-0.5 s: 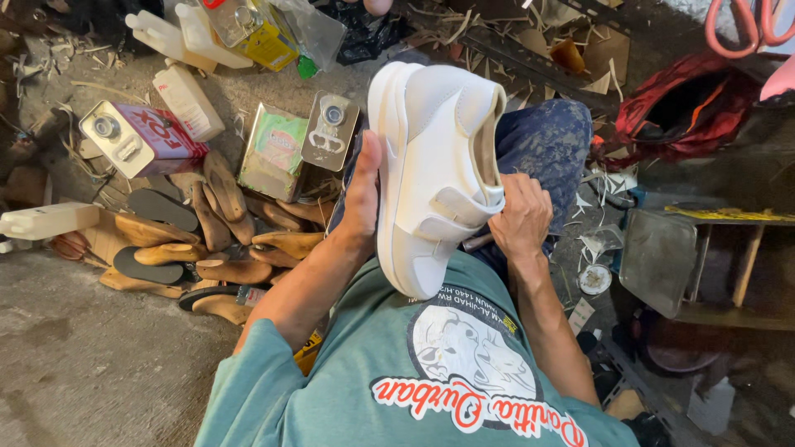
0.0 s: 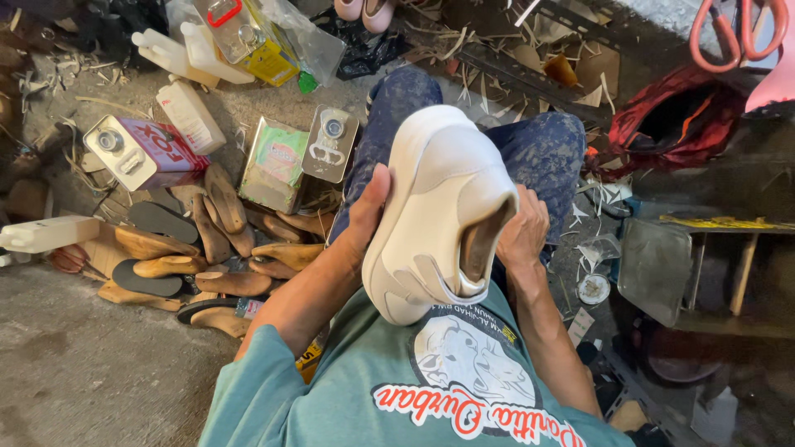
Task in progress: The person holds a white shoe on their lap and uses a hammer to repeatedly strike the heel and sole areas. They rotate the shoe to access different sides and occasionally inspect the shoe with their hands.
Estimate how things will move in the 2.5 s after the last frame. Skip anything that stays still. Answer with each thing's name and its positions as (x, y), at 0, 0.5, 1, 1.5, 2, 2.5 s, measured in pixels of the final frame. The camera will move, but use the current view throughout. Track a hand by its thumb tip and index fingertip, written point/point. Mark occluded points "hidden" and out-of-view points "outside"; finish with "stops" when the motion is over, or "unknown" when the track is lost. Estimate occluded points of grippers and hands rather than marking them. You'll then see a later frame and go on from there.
white strap sneaker: (437, 214) (444, 225) (472, 283) (460, 300) (466, 299) (487, 153)
metal cobbler's hammer tool: (496, 240) (518, 228) (553, 210) (553, 210) (553, 210) (524, 234)
left hand: (388, 167)/(455, 174) (415, 189)/(460, 214) (470, 239)/(507, 264) (498, 250)/(508, 295) (502, 244)/(492, 287) (465, 168)/(479, 168)
right hand: (522, 222)/(500, 204) (493, 210)/(509, 204) (551, 360)/(554, 205) (557, 348)/(527, 243) (560, 353)/(538, 252) (517, 252)/(531, 240)

